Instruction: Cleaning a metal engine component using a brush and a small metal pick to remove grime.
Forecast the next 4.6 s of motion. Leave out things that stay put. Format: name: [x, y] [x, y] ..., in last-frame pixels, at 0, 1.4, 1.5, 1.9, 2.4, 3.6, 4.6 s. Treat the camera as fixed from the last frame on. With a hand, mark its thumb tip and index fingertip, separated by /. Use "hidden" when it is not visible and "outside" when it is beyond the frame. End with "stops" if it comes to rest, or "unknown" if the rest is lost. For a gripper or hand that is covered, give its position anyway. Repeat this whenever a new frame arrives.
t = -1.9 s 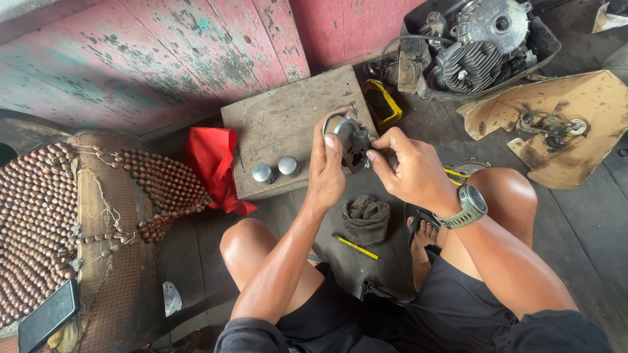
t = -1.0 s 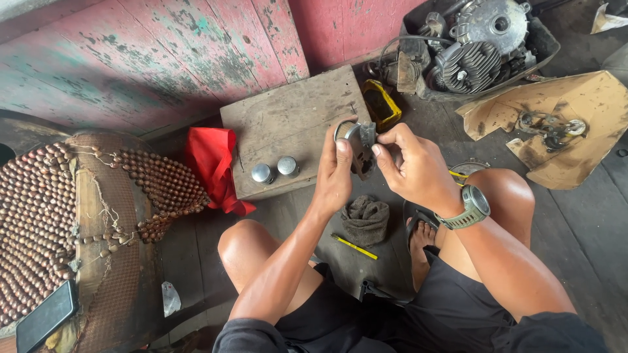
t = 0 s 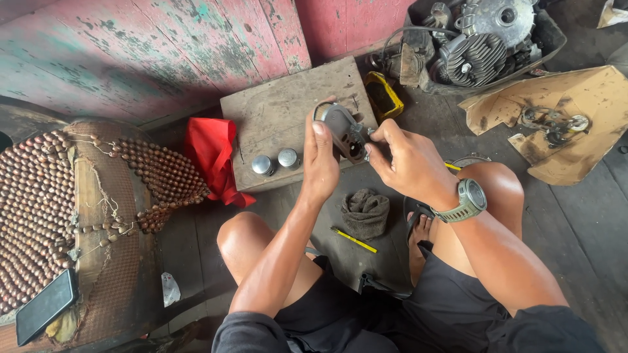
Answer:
oval metal air filter: [339, 127] [332, 139] [330, 139] [343, 129] [353, 141] [350, 158] [349, 143]
small black-handled brush: [371, 140] [370, 126] [369, 127] [392, 117] [368, 145] [383, 137] [395, 121]
left hand: [314, 122]/[334, 95] [311, 118]/[320, 115] [310, 118]/[315, 115] [336, 119]/[333, 98] [340, 126]/[345, 103] [345, 143]/[359, 131] [354, 149]/[345, 111]
right hand: [371, 146]/[379, 139] [384, 134]/[383, 126] [382, 135]/[381, 127] [404, 125]/[407, 116] [379, 151]/[380, 145] [397, 134]/[394, 130] [413, 117]/[409, 116]

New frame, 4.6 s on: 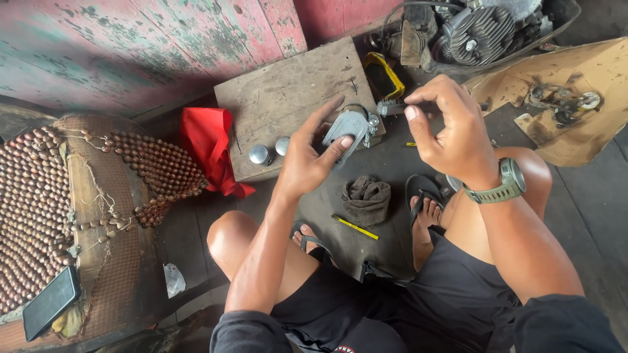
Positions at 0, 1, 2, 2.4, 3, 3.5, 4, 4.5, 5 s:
small black-handled brush: [394, 108] [377, 133] [375, 125] [380, 113] [386, 100] [366, 129] [395, 108] [377, 129] [385, 119]
left hand: [351, 138]/[342, 98] [355, 137]/[347, 119] [354, 135]/[347, 107] [360, 133]/[341, 90] [336, 122]/[340, 99] [329, 122]/[339, 99] [335, 125]/[344, 102] [337, 130]/[352, 106] [334, 132]/[350, 101]
right hand: [414, 103]/[409, 102] [397, 126]/[386, 127] [392, 119]/[386, 119] [395, 110]/[388, 109] [402, 100]/[400, 95] [381, 128]/[374, 122] [414, 101]/[403, 101] [392, 122]/[383, 125] [396, 113]/[394, 113]

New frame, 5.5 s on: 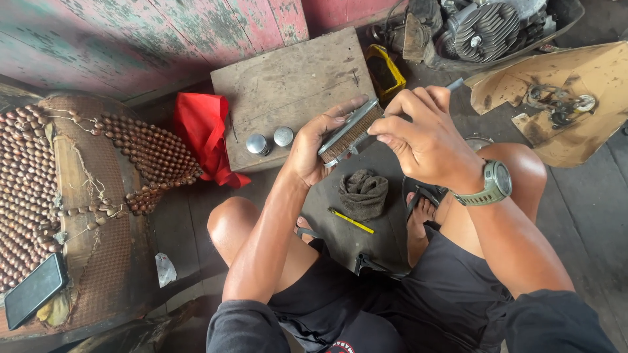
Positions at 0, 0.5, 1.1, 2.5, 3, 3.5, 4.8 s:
oval metal air filter: [350, 132] [351, 131] [353, 129] [357, 126] [356, 124] [348, 118] [339, 114]
small black-handled brush: [367, 141] [381, 123] [364, 144] [359, 153] [382, 121] [376, 121] [357, 146]
left hand: [335, 121]/[362, 100] [336, 120]/[363, 97] [340, 116]/[365, 97] [342, 115]/[354, 93] [341, 120]/[353, 90] [339, 110]/[344, 84] [326, 95]/[312, 86]
right hand: [382, 133]/[373, 134] [397, 116]/[392, 117] [375, 130]/[371, 134] [371, 141]/[365, 144] [398, 115]/[391, 114] [393, 116]/[382, 113] [372, 142]/[366, 136]

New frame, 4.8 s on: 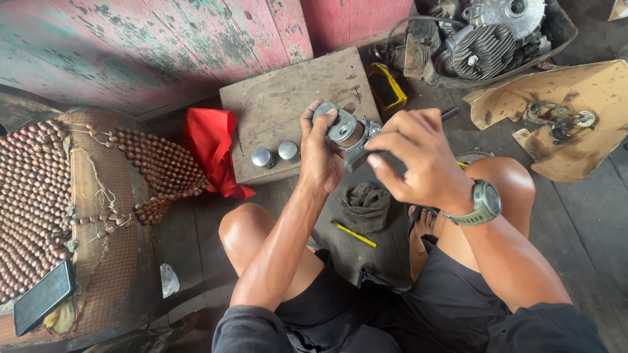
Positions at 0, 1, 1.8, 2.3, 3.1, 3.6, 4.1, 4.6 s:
oval metal air filter: [342, 127] [337, 126] [337, 126] [342, 123] [341, 116] [335, 111] [343, 111] [343, 108]
small black-handled brush: [359, 158] [392, 120] [387, 128] [371, 141] [367, 139] [392, 117] [382, 120] [381, 115]
left hand: [330, 109]/[318, 100] [324, 106]/[310, 102] [322, 109]/[307, 104] [332, 115]/[309, 102] [339, 114]/[302, 102] [328, 111]/[295, 100] [323, 114]/[302, 99] [326, 114]/[303, 97]
right hand: [373, 154]/[367, 149] [407, 120]/[403, 116] [401, 127]/[400, 121] [384, 136]/[384, 134] [381, 136]/[380, 134] [405, 117]/[406, 114] [395, 118]/[395, 116] [393, 117]/[395, 111]

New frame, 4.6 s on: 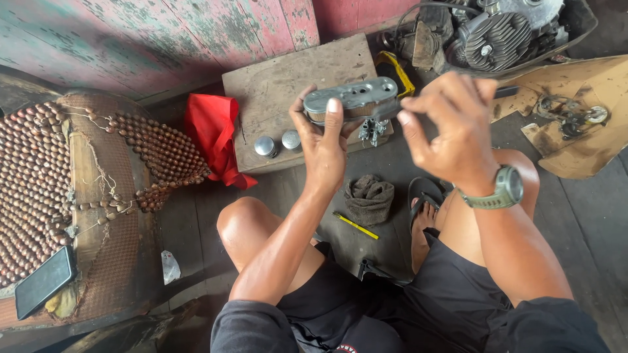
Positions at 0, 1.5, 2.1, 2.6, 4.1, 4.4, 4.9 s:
small black-handled brush: [390, 108] [399, 103] [382, 114] [387, 111] [375, 119] [378, 116] [364, 130]
left hand: [333, 106]/[309, 87] [320, 110]/[324, 92] [324, 110]/[327, 93] [324, 112]/[328, 95] [329, 113]/[335, 89] [326, 112]/[331, 89] [330, 116]/[335, 90]
right hand: [403, 109]/[405, 104] [413, 108]/[415, 101] [392, 115]/[393, 110] [400, 112]/[401, 106] [385, 122]/[390, 116] [390, 118]/[394, 112] [378, 133]/[380, 126]

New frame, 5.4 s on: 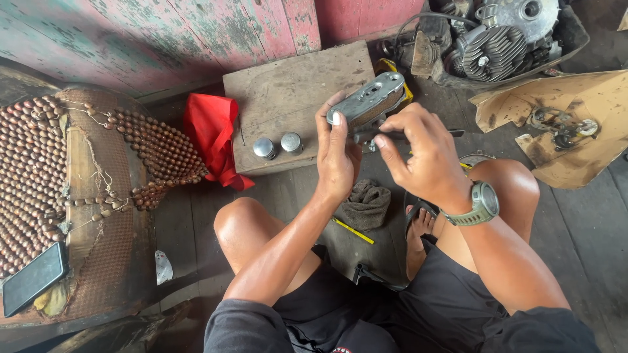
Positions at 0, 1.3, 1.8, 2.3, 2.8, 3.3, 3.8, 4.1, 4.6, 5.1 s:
small black-handled brush: [368, 134] [378, 123] [369, 126] [360, 137] [370, 126] [359, 139] [368, 127] [375, 118] [376, 117] [360, 133]
left hand: [334, 116]/[341, 91] [331, 118]/[336, 92] [329, 121]/[334, 95] [325, 120]/[335, 91] [322, 119]/[334, 90] [321, 120]/[334, 90] [314, 122]/[330, 92] [314, 120]/[332, 89] [316, 121]/[332, 91] [319, 122]/[332, 93]
right hand: [380, 136]/[384, 130] [390, 125]/[393, 120] [382, 130]/[385, 125] [372, 139]/[375, 133] [382, 131]/[385, 124] [370, 140]/[373, 133] [380, 131]/[382, 125] [386, 121]/[390, 114] [385, 121]/[388, 116] [369, 135]/[372, 129]

